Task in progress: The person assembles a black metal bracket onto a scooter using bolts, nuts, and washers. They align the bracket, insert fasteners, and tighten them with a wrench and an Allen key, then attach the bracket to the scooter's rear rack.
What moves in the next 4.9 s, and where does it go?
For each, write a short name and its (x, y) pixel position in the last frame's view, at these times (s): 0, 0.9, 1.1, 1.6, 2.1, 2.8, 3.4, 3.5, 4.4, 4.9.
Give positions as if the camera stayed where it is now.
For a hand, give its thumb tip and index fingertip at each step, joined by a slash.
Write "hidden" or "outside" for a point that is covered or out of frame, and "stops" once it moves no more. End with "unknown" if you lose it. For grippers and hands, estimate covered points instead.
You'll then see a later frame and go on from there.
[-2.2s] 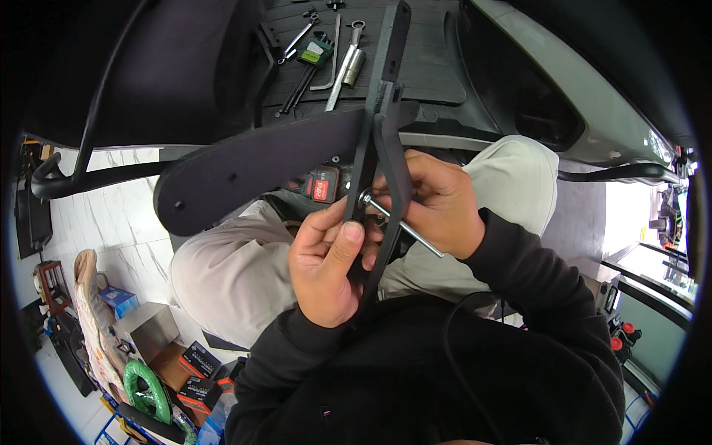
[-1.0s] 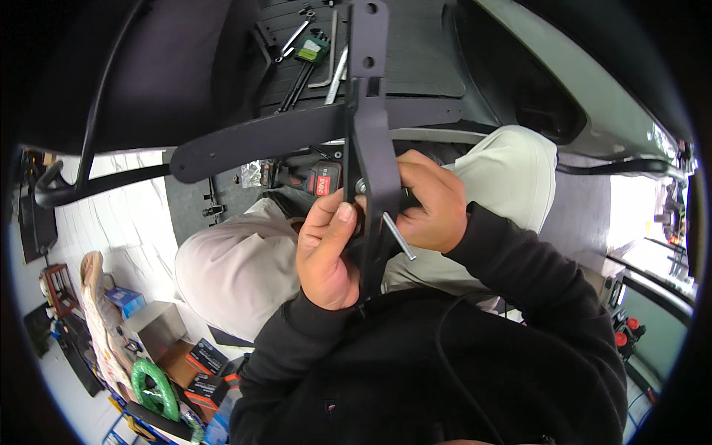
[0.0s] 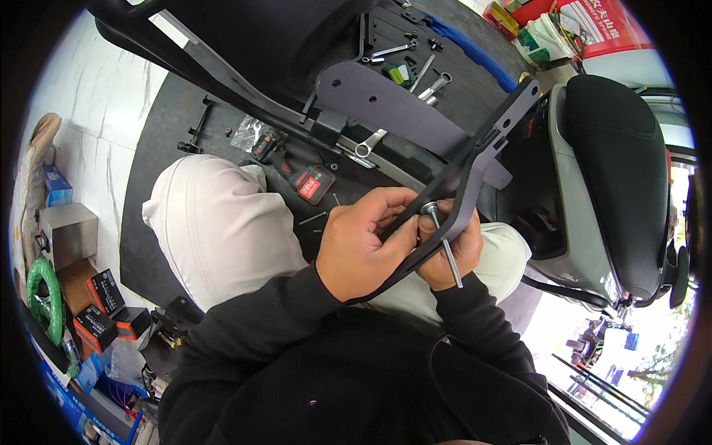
black metal cross-shaped bracket with long bolt and nut: (469, 169) (481, 175) (479, 175) (476, 174) (477, 173) (484, 176) (481, 173) (478, 171) (473, 165) (471, 163)
left hand: (414, 224)/(413, 200) (431, 232)/(434, 200) (428, 226)/(431, 196) (430, 218)/(432, 200) (429, 216)/(432, 200) (430, 226)/(438, 203) (432, 220)/(435, 200) (431, 217)/(433, 200) (426, 217)/(428, 193) (428, 213)/(427, 191)
right hand: (411, 220)/(437, 204) (431, 222)/(451, 213) (427, 221)/(451, 209) (427, 223)/(445, 208) (428, 221)/(446, 208) (429, 230)/(452, 216) (426, 224)/(446, 209) (428, 221)/(445, 207) (432, 217)/(456, 194) (435, 214)/(451, 194)

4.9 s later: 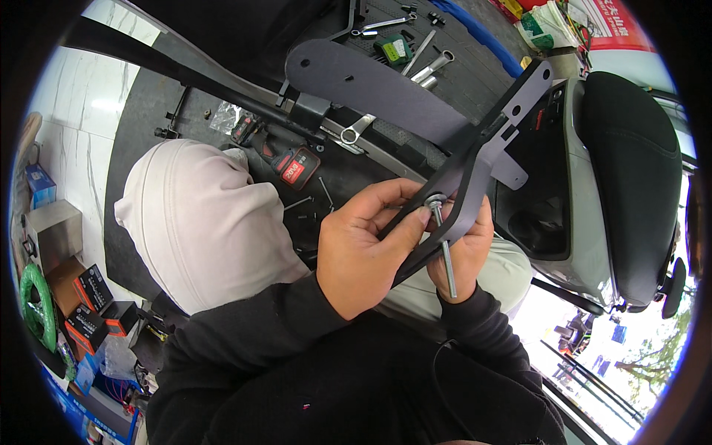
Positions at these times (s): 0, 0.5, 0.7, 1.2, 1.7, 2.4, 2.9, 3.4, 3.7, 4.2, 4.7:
black metal cross-shaped bracket with long bolt and nut: (476, 159) (479, 164) (479, 163) (477, 164) (474, 162) (385, 142) (392, 128) (410, 145) (448, 164) stops
left hand: (424, 217)/(423, 190) (423, 221)/(423, 195) (421, 220)/(421, 196) (421, 223)/(420, 195) (419, 222)/(419, 195) (355, 197)/(350, 165) (369, 182)/(376, 164) (372, 208)/(369, 174) (408, 218)/(406, 186) (399, 220)/(402, 191) (403, 222)/(403, 195)
right hand: (432, 214)/(450, 191) (428, 225)/(430, 217) (437, 222)/(439, 213) (431, 221)/(431, 215) (422, 221)/(429, 210) (390, 214)/(398, 195) (384, 196)/(380, 185) (402, 216)/(405, 200) (404, 219)/(410, 207) stops

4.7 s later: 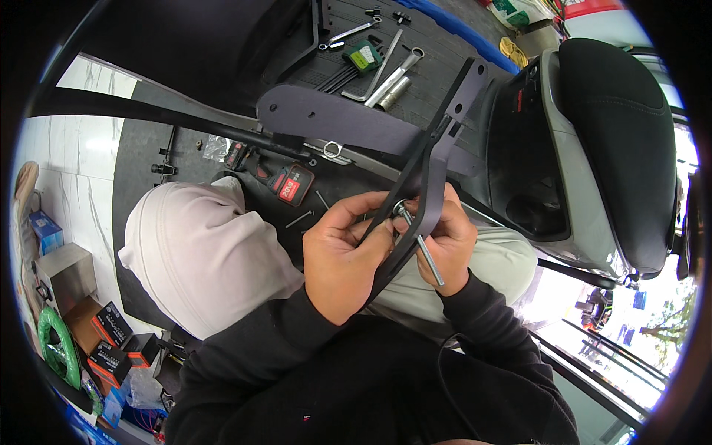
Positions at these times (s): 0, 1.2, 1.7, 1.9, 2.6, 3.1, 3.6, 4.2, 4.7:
right hand: (398, 222)/(402, 209) (400, 220)/(401, 202) (397, 219)/(403, 203) (395, 220)/(402, 204) (389, 220)/(400, 204) (400, 225)/(399, 206) (410, 224)/(401, 208) (412, 223)/(397, 212) (424, 217)/(419, 203)

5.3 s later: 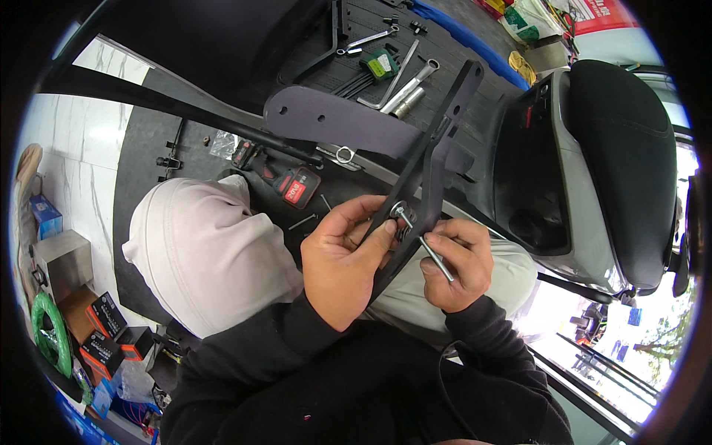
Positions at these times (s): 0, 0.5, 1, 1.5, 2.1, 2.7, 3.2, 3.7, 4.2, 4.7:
black metal cross-shaped bracket with long bolt and nut: (429, 158) (429, 165) (398, 164) (343, 147) (415, 169) (420, 165) (414, 161) stops
left hand: (390, 224)/(386, 200) (386, 234)/(383, 202) (362, 224)/(362, 193) (322, 211)/(325, 184) (373, 233)/(379, 204) (376, 229)/(380, 200) stops
right hand: (411, 259)/(425, 237) (413, 261)/(425, 240) (392, 252)/(404, 229) (416, 221)/(421, 196) (389, 234)/(383, 217) (386, 231)/(391, 213) (387, 236)/(393, 214) (390, 233)/(396, 207) (389, 231)/(391, 213) (384, 228)/(390, 210)

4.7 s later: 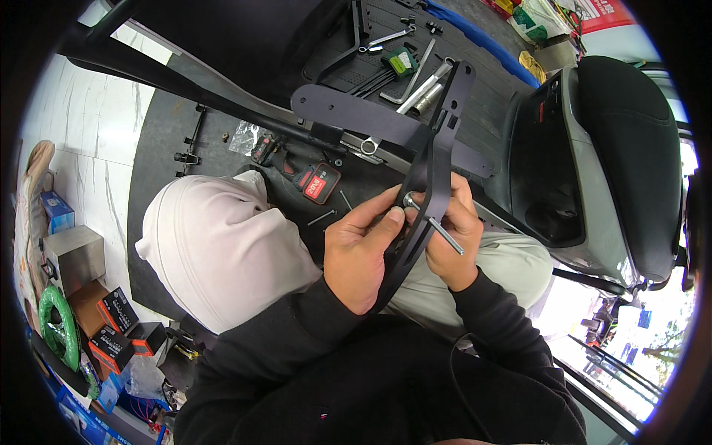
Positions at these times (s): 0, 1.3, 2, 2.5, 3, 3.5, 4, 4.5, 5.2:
black metal cross-shaped bracket with long bolt and nut: (437, 151) (437, 155) (439, 157) (434, 157) (431, 155) (434, 159) (426, 158) (375, 152) (329, 152)
small silver ring wrench: (388, 37) (388, 37) (388, 37) (388, 37) (388, 37) (388, 37) (388, 37) (388, 37) (378, 47)
left hand: (399, 213)/(404, 188) (397, 214)/(403, 189) (399, 214)/(407, 191) (397, 213)/(402, 189) (396, 212)/(399, 188) (397, 216)/(402, 191) (390, 216)/(398, 193) (354, 207)/(366, 190) (313, 210)/(327, 198)
right hand: (409, 217)/(415, 199) (411, 220)/(407, 198) (408, 219)/(412, 198) (406, 221)/(409, 200) (404, 218)/(404, 196) (411, 220)/(409, 205) (402, 217)/(405, 202) (493, 58)/(482, 56) (390, 46)/(385, 40)

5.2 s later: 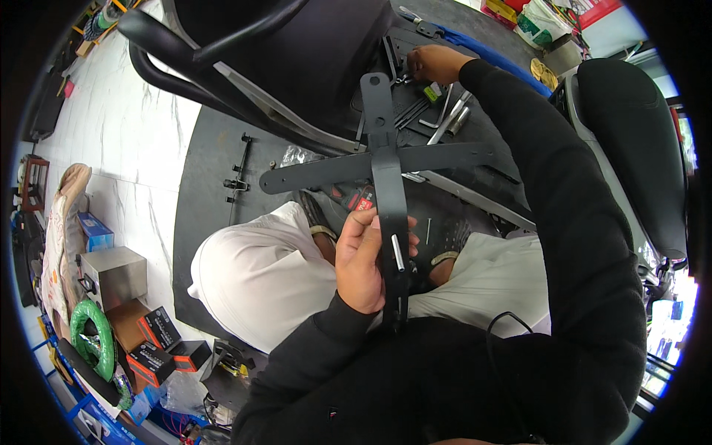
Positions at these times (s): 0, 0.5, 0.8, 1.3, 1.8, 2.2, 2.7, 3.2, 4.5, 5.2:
black metal cross-shaped bracket with long bolt and nut: (386, 172) (415, 169) (415, 170) (443, 178) (393, 174) (337, 176) (421, 132) (458, 134) (500, 121) outside
small silver ring wrench: (407, 77) (497, 29) (504, 90) (491, 225) (508, 144) (493, 128) (506, 132) (506, 132) (506, 132) hidden
left hand: (376, 221)/(386, 211) (398, 239)/(392, 215) (401, 238)/(394, 214) (425, 245)/(423, 220) (378, 228)/(397, 211) (337, 221)/(359, 205) (420, 192)/(422, 174) (457, 176)/(461, 159) (500, 165)/(495, 147) (590, 47)/outside
right hand: (417, 75)/(413, 69) (479, 25)/(469, 14) (624, 144)/(599, 146) (517, 216)/(497, 218) (517, 116)/(514, 138) (492, 111)/(502, 112) (434, 259)/(427, 219) (467, 223)/(441, 215) (515, 194)/(491, 161) (555, 0)/outside

